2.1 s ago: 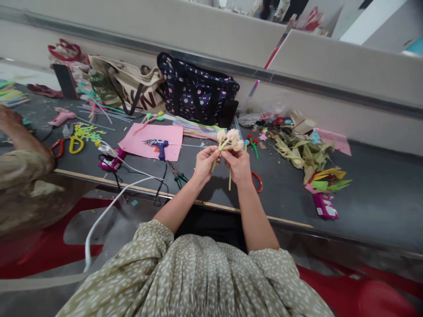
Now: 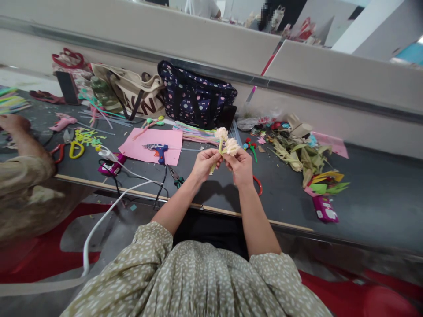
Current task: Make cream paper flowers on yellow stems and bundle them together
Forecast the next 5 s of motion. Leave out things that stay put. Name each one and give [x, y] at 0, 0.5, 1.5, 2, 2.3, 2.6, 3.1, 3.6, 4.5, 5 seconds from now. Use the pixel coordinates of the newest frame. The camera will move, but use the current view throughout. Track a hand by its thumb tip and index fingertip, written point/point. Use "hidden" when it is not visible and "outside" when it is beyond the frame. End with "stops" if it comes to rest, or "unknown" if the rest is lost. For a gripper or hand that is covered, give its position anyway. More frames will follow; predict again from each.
bunch of cream flowers on yellow stems: [225, 145] [228, 147] [226, 143] [226, 144] [222, 141] [217, 141] [215, 151] [219, 158] [215, 131] [215, 135]
left hand: [222, 154]/[220, 157] [223, 155]/[221, 154] [222, 153]/[219, 151] [223, 153]/[221, 152] [220, 151]/[218, 151] [218, 151]/[214, 149] [212, 160]/[212, 158] [213, 170]/[213, 166] [217, 141]/[214, 140] [215, 145]/[212, 145]
right hand: [223, 153]/[225, 153] [224, 155]/[225, 151] [223, 152]/[224, 151] [225, 151]/[226, 151] [221, 150]/[222, 150] [218, 149]/[219, 149] [214, 160]/[214, 156] [216, 169]/[217, 165] [214, 140]/[217, 138] [215, 144]/[216, 142]

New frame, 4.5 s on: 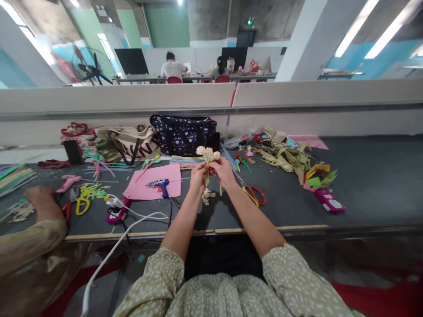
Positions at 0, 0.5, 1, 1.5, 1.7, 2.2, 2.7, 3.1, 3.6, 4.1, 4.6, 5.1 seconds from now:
left hand: [212, 165]/[209, 164] [211, 168]/[209, 169] [214, 174]/[212, 175] [215, 168]/[213, 170] [217, 168]/[214, 171] [217, 168]/[215, 171] [216, 171]/[213, 174] [215, 175]/[212, 178] [210, 173]/[209, 175] [210, 173]/[207, 178] [212, 173]/[210, 175] [212, 172]/[212, 175]
right hand: [209, 164]/[211, 162] [210, 168]/[211, 166] [215, 170]/[213, 171] [215, 167]/[216, 167] [217, 166]/[216, 167] [216, 168]/[215, 168] [216, 170]/[216, 170] [214, 173]/[214, 173] [210, 172]/[210, 172] [208, 175]/[209, 173] [210, 173]/[212, 173] [211, 171]/[213, 170]

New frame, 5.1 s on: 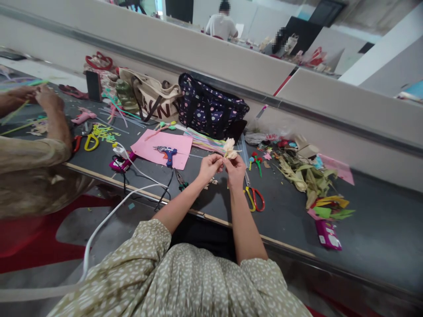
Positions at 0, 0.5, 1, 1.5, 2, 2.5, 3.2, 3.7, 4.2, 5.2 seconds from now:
bunch of cream flowers on yellow stems: [229, 151] [224, 153] [224, 150] [231, 154] [230, 152] [226, 150] [227, 150] [226, 149] [220, 147] [214, 145]
left hand: [226, 159]/[224, 163] [223, 160]/[221, 163] [222, 157]/[223, 159] [229, 160]/[227, 164] [229, 161]/[226, 161] [225, 159]/[222, 160] [226, 160]/[222, 158] [227, 158]/[222, 157] [224, 158]/[223, 156] [219, 153]/[216, 156]
right hand: [225, 158]/[226, 157] [223, 159]/[223, 158] [223, 158]/[223, 158] [229, 158]/[232, 158] [230, 157]/[231, 157] [226, 160]/[225, 159] [227, 159]/[226, 160] [226, 158]/[226, 159] [226, 157]/[225, 158] [220, 158]/[216, 157]

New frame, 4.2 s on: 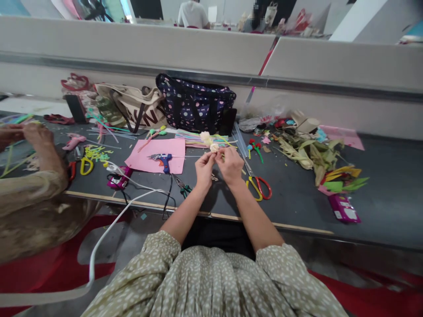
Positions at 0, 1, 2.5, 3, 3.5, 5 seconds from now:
bunch of cream flowers on yellow stems: [210, 144] [204, 143] [207, 152] [214, 152] [217, 155] [210, 152]
left hand: [217, 155]/[216, 153] [212, 151]/[209, 155] [215, 155]/[212, 157] [218, 161]/[217, 165] [219, 164]/[219, 165] [217, 158]/[214, 159]
right hand: [220, 153]/[219, 155] [214, 155]/[210, 155] [215, 161]/[211, 159] [219, 158]/[218, 157] [220, 158]/[223, 158] [216, 166]/[213, 162]

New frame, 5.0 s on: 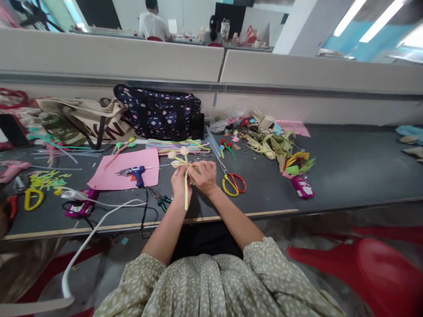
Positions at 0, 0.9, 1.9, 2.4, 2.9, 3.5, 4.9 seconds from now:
bunch of cream flowers on yellow stems: [181, 159] [176, 163] [182, 161] [187, 161] [187, 164] [190, 160] [193, 155]
left hand: [189, 164]/[187, 166] [184, 167]/[180, 169] [187, 169]/[185, 170] [190, 172]/[184, 168] [192, 173]/[189, 172] [192, 174]/[189, 173] [190, 169]/[190, 167]
right hand: [190, 172]/[186, 168] [188, 170]/[187, 171] [196, 171]/[196, 172] [189, 170]/[189, 169] [192, 168]/[192, 168] [191, 170]/[192, 170] [197, 164]/[196, 164]

